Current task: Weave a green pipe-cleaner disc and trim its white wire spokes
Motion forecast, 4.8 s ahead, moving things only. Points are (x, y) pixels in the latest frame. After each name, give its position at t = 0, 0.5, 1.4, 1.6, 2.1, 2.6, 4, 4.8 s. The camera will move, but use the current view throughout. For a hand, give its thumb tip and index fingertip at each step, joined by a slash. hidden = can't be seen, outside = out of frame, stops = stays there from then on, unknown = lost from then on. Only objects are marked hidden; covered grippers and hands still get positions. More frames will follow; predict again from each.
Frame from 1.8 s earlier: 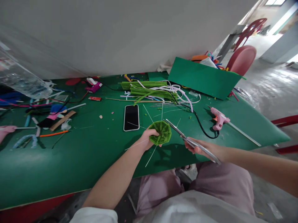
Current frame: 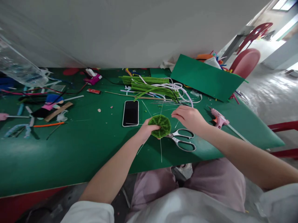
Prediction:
green pipe-cleaner disc with white wire spokes: (160, 126) (159, 125) (159, 127) (159, 128) (161, 129) (163, 137) (153, 125) (154, 128)
white-handled scissors: (177, 138) (177, 138) (179, 138) (182, 138) (204, 140) (194, 142) (174, 136) (174, 136)
left hand: (162, 127)/(158, 118) (161, 125)/(155, 117) (161, 126)/(158, 119) (161, 128)/(160, 122) (161, 130)/(165, 120) (161, 135)/(166, 125) (151, 124)/(156, 115) (153, 126)/(156, 119)
right hand: (174, 114)/(172, 116) (180, 110)/(177, 111) (188, 142)/(185, 137) (191, 142)/(189, 138) (206, 148)/(202, 140) (197, 153)/(195, 144) (158, 107)/(157, 109) (181, 108)/(176, 106)

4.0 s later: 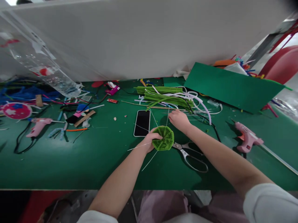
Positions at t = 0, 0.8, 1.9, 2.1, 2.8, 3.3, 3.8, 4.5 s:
green pipe-cleaner disc with white wire spokes: (163, 138) (164, 141) (167, 143) stops
bunch of thin white wire pieces: (186, 115) (186, 115) (179, 113) stops
right hand: (170, 117)/(169, 119) (196, 120)/(190, 117) (195, 118)/(189, 116) (195, 118)/(189, 117) (194, 117)/(189, 116) (193, 117)/(188, 117) (189, 117)/(186, 117) (186, 120)/(185, 117)

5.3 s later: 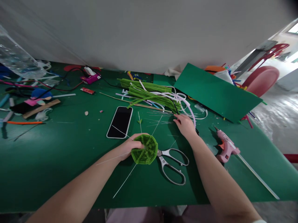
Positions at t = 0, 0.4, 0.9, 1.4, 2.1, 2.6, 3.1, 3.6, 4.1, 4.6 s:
right hand: (175, 119)/(173, 115) (174, 119)/(173, 114) (174, 119)/(173, 115) (175, 119)/(173, 115) (176, 112)/(172, 111) (177, 116)/(170, 114) stops

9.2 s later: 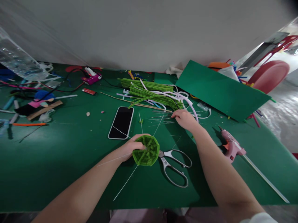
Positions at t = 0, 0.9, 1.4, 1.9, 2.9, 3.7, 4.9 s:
right hand: (178, 117)/(172, 118) (176, 115)/(171, 111) (176, 115)/(171, 113) stops

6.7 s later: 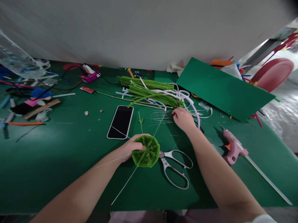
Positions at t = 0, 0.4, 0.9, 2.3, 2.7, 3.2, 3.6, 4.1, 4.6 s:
green pipe-cleaner disc with white wire spokes: (146, 151) (146, 151) (146, 152) (148, 150) (147, 144) (134, 164) (169, 213) (178, 220) (179, 216)
white-handled scissors: (169, 162) (169, 162) (169, 162) (169, 162) (169, 162) (175, 164) (231, 190) (204, 192) (205, 190)
left hand: (145, 149)/(151, 138) (145, 149)/(151, 138) (145, 149)/(151, 139) (146, 149)/(151, 136) (145, 145)/(148, 130) (133, 162)/(137, 145) (170, 205)/(173, 188) (185, 209)/(184, 197) (186, 204)/(185, 191)
right hand: (177, 115)/(172, 115) (177, 115)/(172, 114) (177, 115)/(172, 110) (170, 114)/(169, 114) (175, 159)/(177, 154) (184, 178)/(183, 169) (203, 209)/(200, 201) (187, 213)/(194, 213) (187, 211)/(194, 210)

